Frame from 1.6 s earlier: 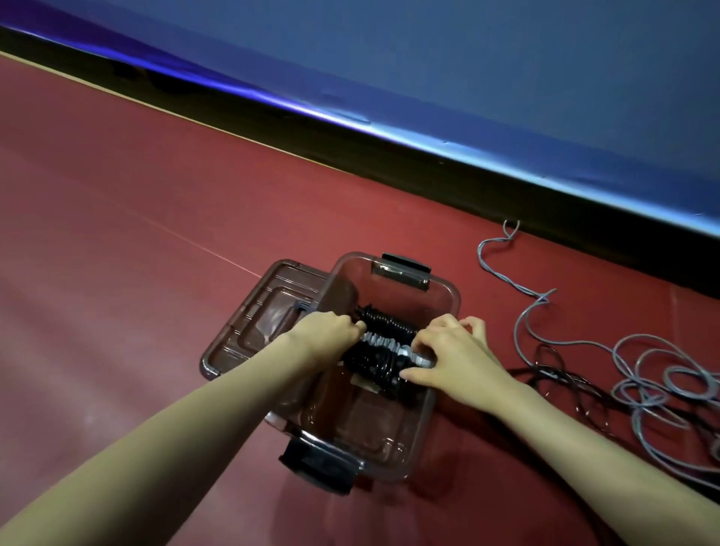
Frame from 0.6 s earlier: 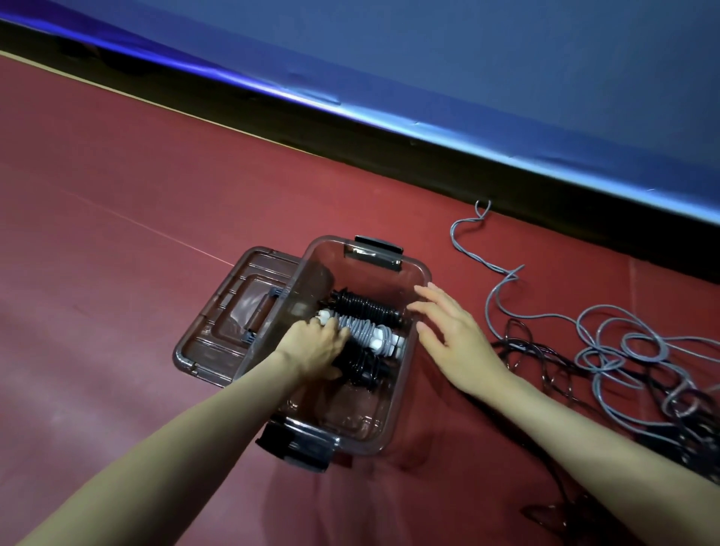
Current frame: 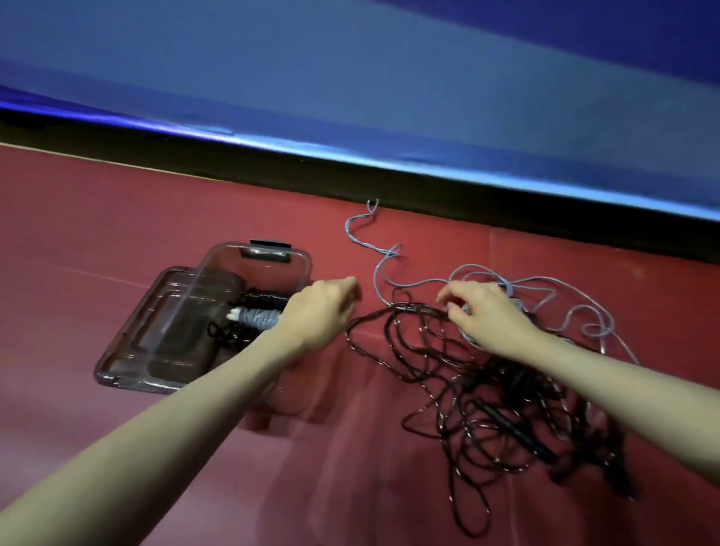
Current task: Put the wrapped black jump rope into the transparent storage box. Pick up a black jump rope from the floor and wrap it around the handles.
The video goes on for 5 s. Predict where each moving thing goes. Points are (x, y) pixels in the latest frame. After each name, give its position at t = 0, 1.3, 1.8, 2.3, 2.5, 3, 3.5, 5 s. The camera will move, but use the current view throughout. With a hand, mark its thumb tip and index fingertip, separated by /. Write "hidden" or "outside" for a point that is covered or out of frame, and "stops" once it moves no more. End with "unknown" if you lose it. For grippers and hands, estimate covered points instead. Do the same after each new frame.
black jump rope: (450, 360) (481, 367) outside outside outside (575, 141) (544, 234) (668, 108)
left hand: (352, 298)/(356, 295) (470, 331)/(463, 344) outside outside/(671, 51) outside/(673, 45) outside (420, 167)/(441, 165) (463, 118)/(503, 178)
right hand: (449, 304)/(438, 304) (590, 405)/(572, 398) outside outside outside (568, 286)/(559, 238) (671, 200)/(662, 240) outside/(715, 242)

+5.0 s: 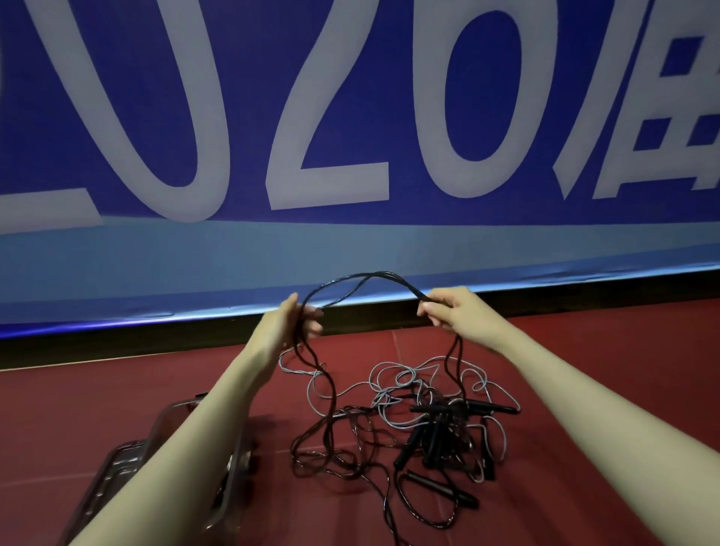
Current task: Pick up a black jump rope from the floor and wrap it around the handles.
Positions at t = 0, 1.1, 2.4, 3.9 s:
black jump rope: (369, 277) (396, 292) (425, 308) (384, 305)
left hand: (296, 295)/(323, 316) (370, 259)/(369, 292) (325, 340)/(341, 361) (309, 261)/(313, 276)
right hand: (424, 307)/(420, 320) (409, 339)/(420, 341) (438, 302)/(453, 314) (445, 358)/(453, 370)

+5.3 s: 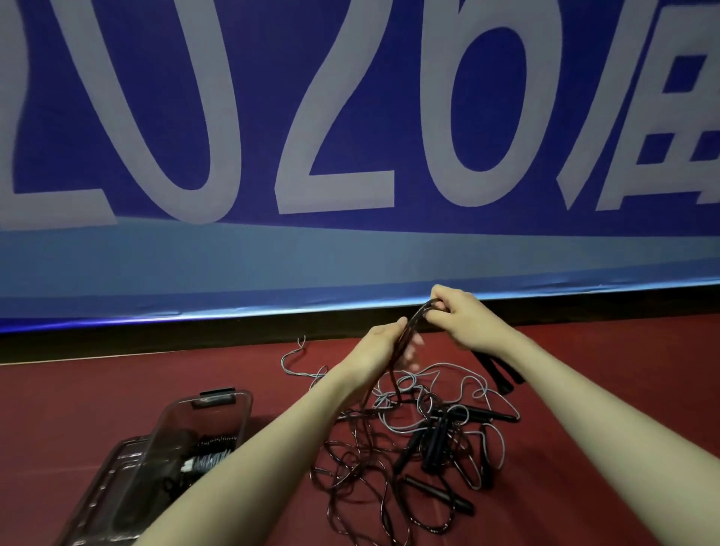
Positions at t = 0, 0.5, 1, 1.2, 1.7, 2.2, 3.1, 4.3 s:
black jump rope: (421, 315) (422, 297) (441, 269) (453, 261) (471, 262) (403, 294) (367, 271) (373, 268)
left hand: (405, 318)/(421, 345) (362, 283)/(374, 309) (379, 301)/(382, 321) (400, 304)/(400, 328) (414, 364)/(397, 373) (374, 281)/(374, 240) (330, 272)/(330, 288) (326, 255)/(329, 278)
right hand: (426, 313)/(443, 311) (432, 340)/(449, 343) (444, 289)/(446, 307) (445, 271)/(447, 290) (456, 267)/(464, 285) (402, 327)/(416, 315) (423, 284)/(413, 244) (401, 279)/(412, 264)

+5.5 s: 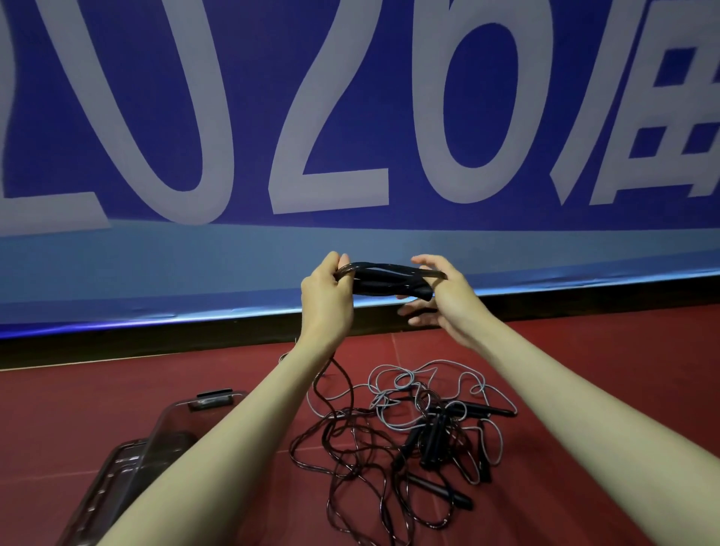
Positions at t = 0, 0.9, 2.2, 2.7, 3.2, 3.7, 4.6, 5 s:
black jump rope: (387, 279) (402, 293) (412, 335) (381, 327) (406, 283) (431, 292) (407, 317) (381, 309)
left hand: (343, 257)/(336, 283) (375, 289)/(364, 312) (409, 309)/(400, 318) (389, 286)/(383, 310) (423, 304)/(429, 333) (434, 296)/(415, 296) (422, 312)/(389, 333) (389, 275)/(388, 311)
right hand: (422, 273)/(408, 268) (444, 276)/(449, 282) (432, 288)/(438, 305) (405, 272)/(416, 307) (452, 245)/(451, 284) (438, 259)/(444, 278) (418, 284)/(432, 308) (403, 265)/(417, 294)

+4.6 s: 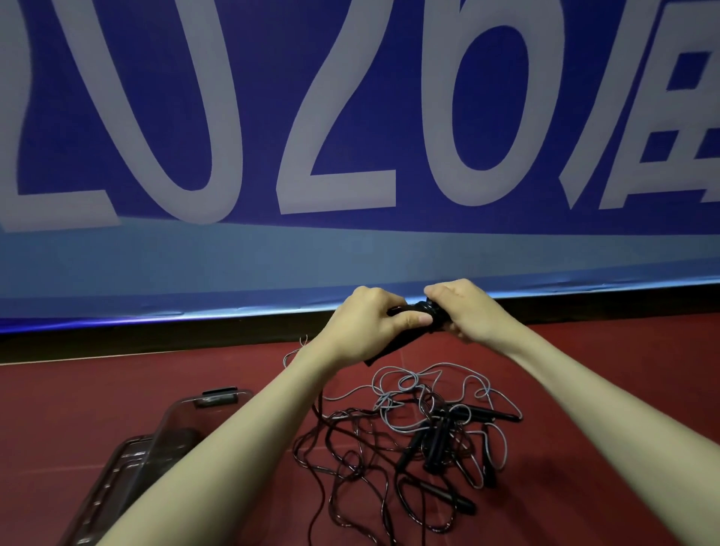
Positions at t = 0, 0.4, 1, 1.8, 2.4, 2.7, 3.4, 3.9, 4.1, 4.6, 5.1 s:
black jump rope: (414, 319) (388, 311) (448, 268) (413, 308) (408, 293) (432, 260) (462, 291) (430, 295) (439, 296) (436, 302) (429, 306)
left hand: (429, 314)/(395, 334) (396, 277)/(395, 312) (470, 320)/(462, 355) (401, 285)/(401, 304) (398, 286)/(410, 307) (421, 270)/(441, 291) (460, 293)/(442, 289) (426, 290)/(424, 313) (432, 298)/(422, 319) (432, 311)/(410, 311) (423, 309)/(408, 312)
right hand: (424, 286)/(439, 310) (410, 267)/(424, 296) (486, 253)/(491, 276) (436, 270)/(453, 291) (435, 251)/(443, 278) (463, 254)/(468, 266) (476, 259)/(491, 287) (446, 247)/(465, 275) (454, 249)/(470, 278) (448, 252)/(468, 291) (431, 266)/(459, 296)

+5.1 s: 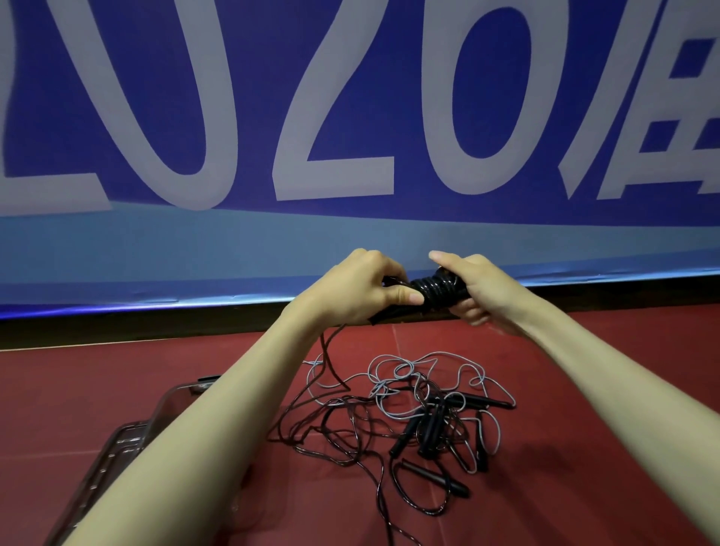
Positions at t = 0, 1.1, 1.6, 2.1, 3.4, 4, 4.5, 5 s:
black jump rope: (428, 292) (438, 267) (459, 257) (443, 267) (434, 294) (450, 297) (444, 289) (471, 233)
left hand: (422, 294)/(406, 297) (418, 289)/(431, 301) (456, 303)/(445, 312) (440, 289)/(431, 298) (421, 284)/(398, 290) (441, 280)/(417, 306) (433, 264)/(407, 308) (432, 269)/(443, 299)
right hand: (430, 251)/(457, 281) (479, 240)/(487, 261) (503, 237)/(505, 257) (482, 218)/(481, 259) (443, 244)/(459, 274) (455, 247)/(481, 273) (444, 238)/(465, 271) (514, 228)/(516, 240)

